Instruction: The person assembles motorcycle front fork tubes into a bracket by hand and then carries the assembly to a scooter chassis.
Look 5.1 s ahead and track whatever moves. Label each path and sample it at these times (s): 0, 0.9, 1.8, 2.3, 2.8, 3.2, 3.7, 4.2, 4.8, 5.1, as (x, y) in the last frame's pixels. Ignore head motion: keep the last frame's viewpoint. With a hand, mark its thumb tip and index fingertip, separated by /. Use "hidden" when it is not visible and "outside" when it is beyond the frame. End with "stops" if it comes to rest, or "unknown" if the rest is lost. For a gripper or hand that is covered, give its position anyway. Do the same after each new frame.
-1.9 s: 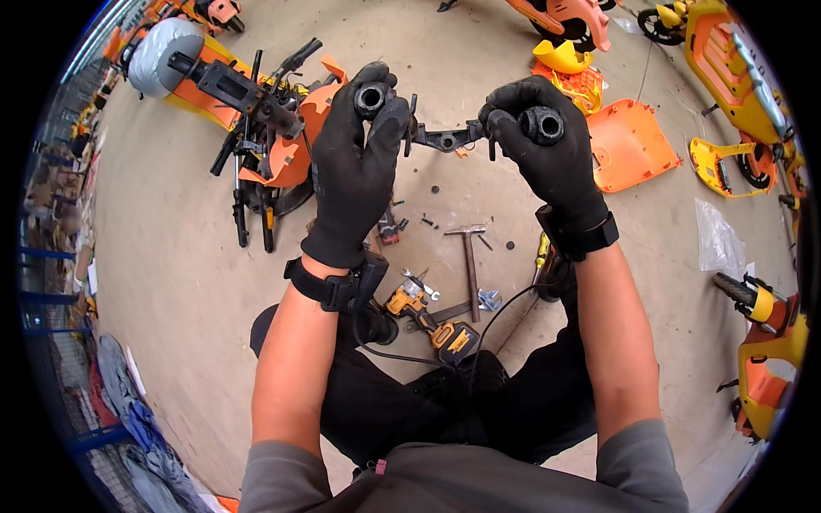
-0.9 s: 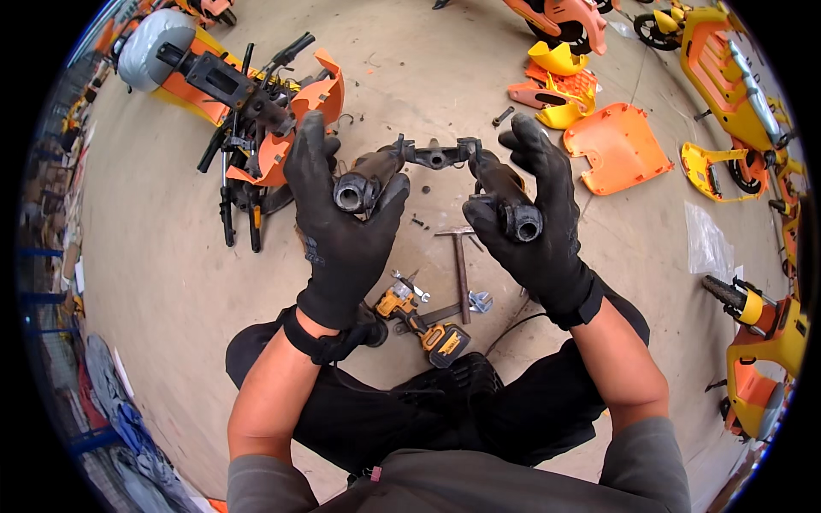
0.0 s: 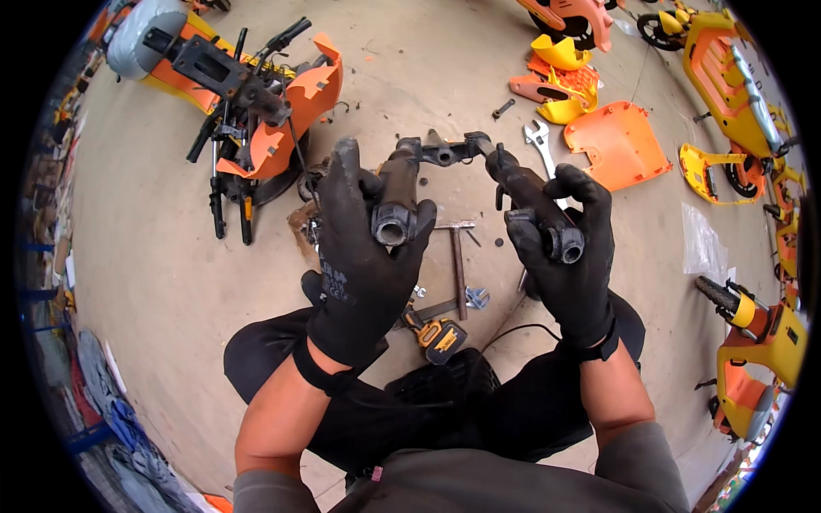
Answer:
black front suspension fork: (444, 153) (455, 155) (456, 157) (453, 169) (457, 166) (449, 158) (441, 158) (463, 167) (476, 155) (483, 153)
left hand: (419, 211)/(349, 141) (427, 224)/(409, 186) (439, 231)/(417, 185) (431, 218)/(399, 180) (402, 197)/(367, 147) (405, 201)/(371, 155) (409, 211)/(379, 163) (390, 205)/(353, 158) (368, 197)/(341, 156) (362, 202)/(336, 162)
right hand: (507, 230)/(561, 175) (516, 240)/(557, 203) (529, 229)/(564, 200) (512, 241)/(537, 195) (519, 217)/(544, 169) (520, 219)/(545, 167) (524, 217)/(568, 159) (504, 230)/(549, 172) (485, 244)/(533, 215) (492, 253)/(523, 227)

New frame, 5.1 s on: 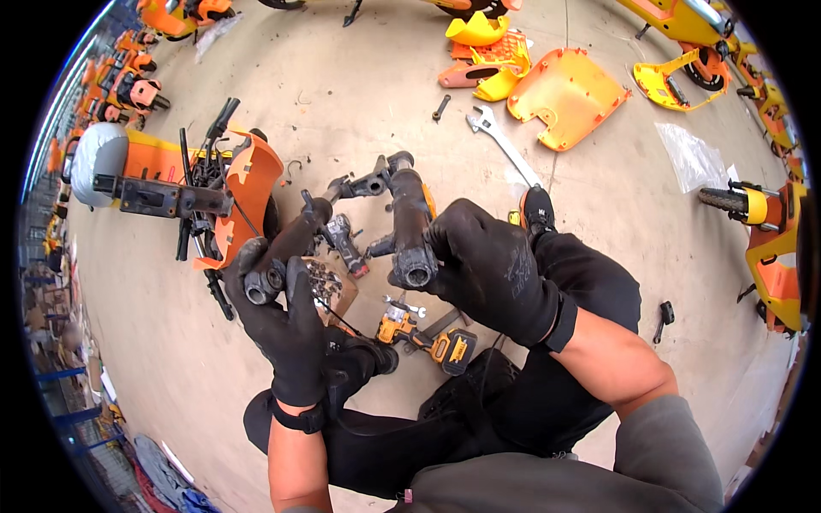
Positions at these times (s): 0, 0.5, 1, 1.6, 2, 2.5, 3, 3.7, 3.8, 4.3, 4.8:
black front suspension fork: (372, 183) (355, 188) (330, 199) (335, 198) (335, 199) (338, 195) (344, 199) (389, 199) (390, 200) (369, 196) (374, 214)
left hand: (292, 267)/(257, 244) (307, 266)/(261, 240) (341, 271)/(261, 250) (399, 300)/(348, 288) (388, 298)/(346, 289) (367, 309)/(340, 310) (348, 286)/(317, 303) (288, 272)/(276, 291) (290, 270)/(277, 287) (276, 271)/(274, 288) (274, 262)/(269, 281)
right hand: (420, 271)/(431, 238) (422, 260)/(413, 213) (440, 232)/(442, 180) (503, 213)/(501, 158) (498, 217)/(498, 162) (483, 228)/(489, 172) (454, 234)/(484, 165) (420, 237)/(454, 173) (423, 239)/(457, 177) (419, 260)/(449, 196) (412, 226)/(447, 176)

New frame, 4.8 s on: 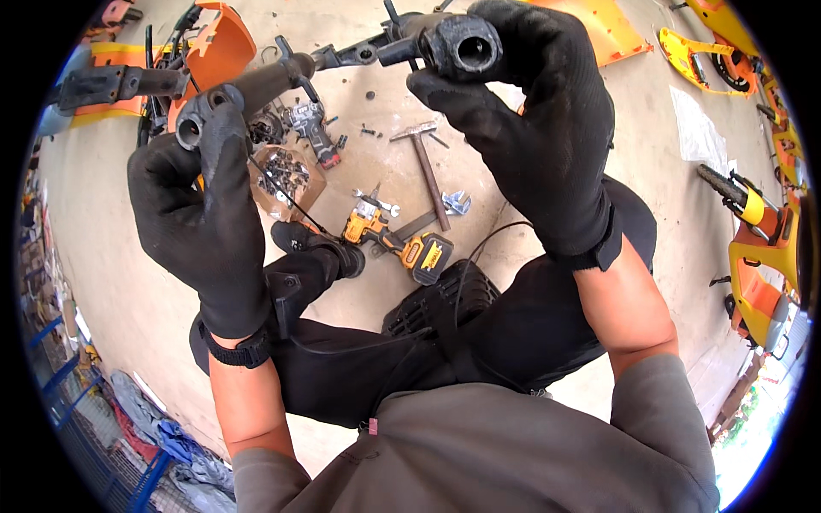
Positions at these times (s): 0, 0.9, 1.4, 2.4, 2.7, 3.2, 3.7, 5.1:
black front suspension fork: (364, 53) (305, 50) (313, 54) (383, 137) stops
left hand: (215, 126)/(207, 154) outside/(173, 13) (296, 170)/(244, 131) (384, 274)/(376, 246) (380, 257)/(395, 256) (406, 264)/(412, 270) (402, 259)/(407, 267) (404, 263)/(418, 262)
right hand: (417, 74)/(478, 19) (448, 11)/outside (458, 159)/(504, 67) (471, 251)/(463, 253) (460, 246)/(457, 253) (463, 246)/(461, 253) (466, 244)/(466, 250) (467, 241)/(464, 252)

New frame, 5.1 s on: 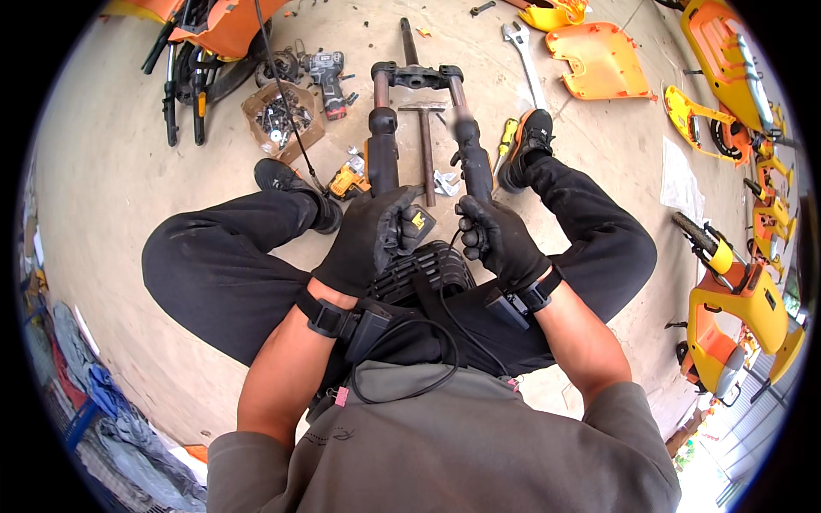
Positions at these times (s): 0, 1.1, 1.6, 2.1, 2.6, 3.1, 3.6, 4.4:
left hand: (407, 197)/(419, 202) (402, 184)/(410, 200) (406, 180)/(412, 193) (404, 182)/(411, 195) (405, 183)/(411, 199) (410, 186)/(416, 197) (403, 181)/(417, 193) (389, 184)/(411, 196)
right hand: (467, 198)/(459, 210) (469, 191)/(468, 199) (457, 200)/(463, 209) (469, 189)/(467, 199) (464, 193)/(467, 202) (479, 183)/(471, 201) (495, 172)/(470, 193) (462, 196)/(462, 206)

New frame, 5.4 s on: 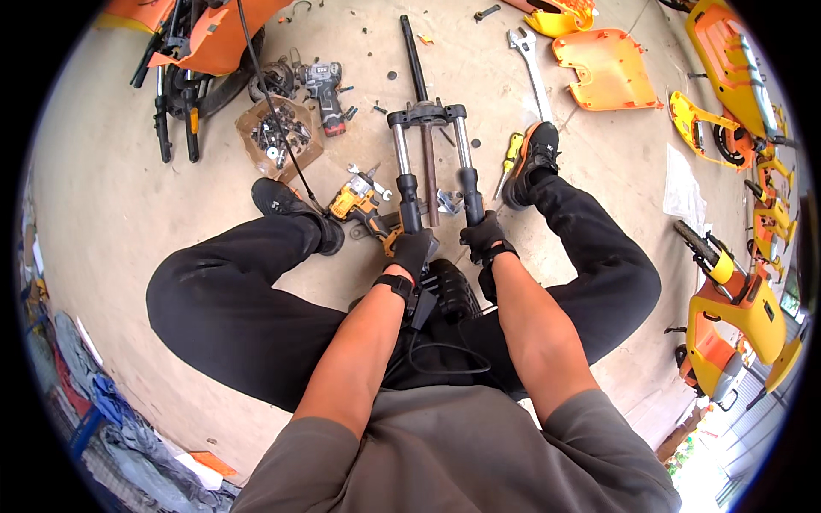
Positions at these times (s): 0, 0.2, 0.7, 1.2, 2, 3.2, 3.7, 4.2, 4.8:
black front suspension fork: (426, 114) (426, 113) (426, 112) (422, 83) (415, 64) (400, 66) stops
black front suspension fork: (174, 77) (174, 77) (174, 77) (174, 77) (174, 77) (174, 77) (159, 54) (167, 52) (166, 51)
left hand: (426, 227)/(426, 238) (431, 226)/(432, 238) (423, 225)/(421, 236) (424, 195)/(416, 204) (408, 167)/(403, 172) (193, 98)/(173, 108) (203, 47)/(195, 56) (218, 92)/(215, 97) (255, 90)/(246, 95)
right hand: (463, 232)/(480, 218) (462, 232)/(479, 219) (462, 230)/(477, 218) (459, 195)/(473, 190) (455, 172)/(461, 164) (331, 186)/(330, 165) (299, 161)/(298, 150) (261, 145)/(266, 139) (261, 156)/(261, 154)

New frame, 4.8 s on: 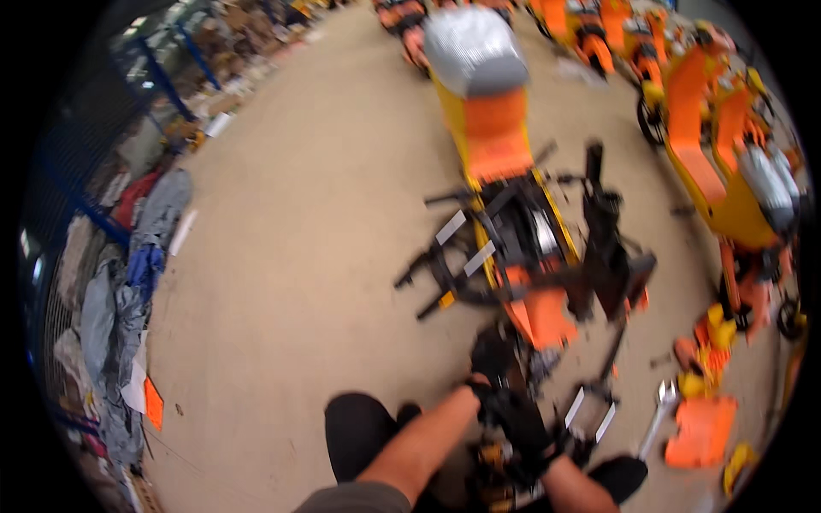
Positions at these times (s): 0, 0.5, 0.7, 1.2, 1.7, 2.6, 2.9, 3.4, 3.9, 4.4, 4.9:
black front suspension fork: (480, 228) (480, 228) (480, 228) (480, 228) (482, 220) (485, 219) (468, 214) (416, 263) (366, 428) outside outside
left hand: (509, 337)/(498, 330) (474, 288)/(473, 285) (478, 284)/(472, 279) (475, 282)/(471, 281) (483, 243)/(477, 243) (504, 230)/(500, 229) (486, 222)/(486, 222) (408, 242)/(416, 249) (324, 396)/(361, 393) outside outside
right hand: (492, 407)/(488, 399) (496, 394)/(493, 384) (512, 389)/(510, 380) (579, 356)/(578, 349) (577, 344)/(578, 319) (562, 355)/(576, 347) (573, 362)/(571, 342) (565, 343)/(568, 328) (548, 421)/(556, 388) (532, 505)/(556, 460) outside/(592, 497)

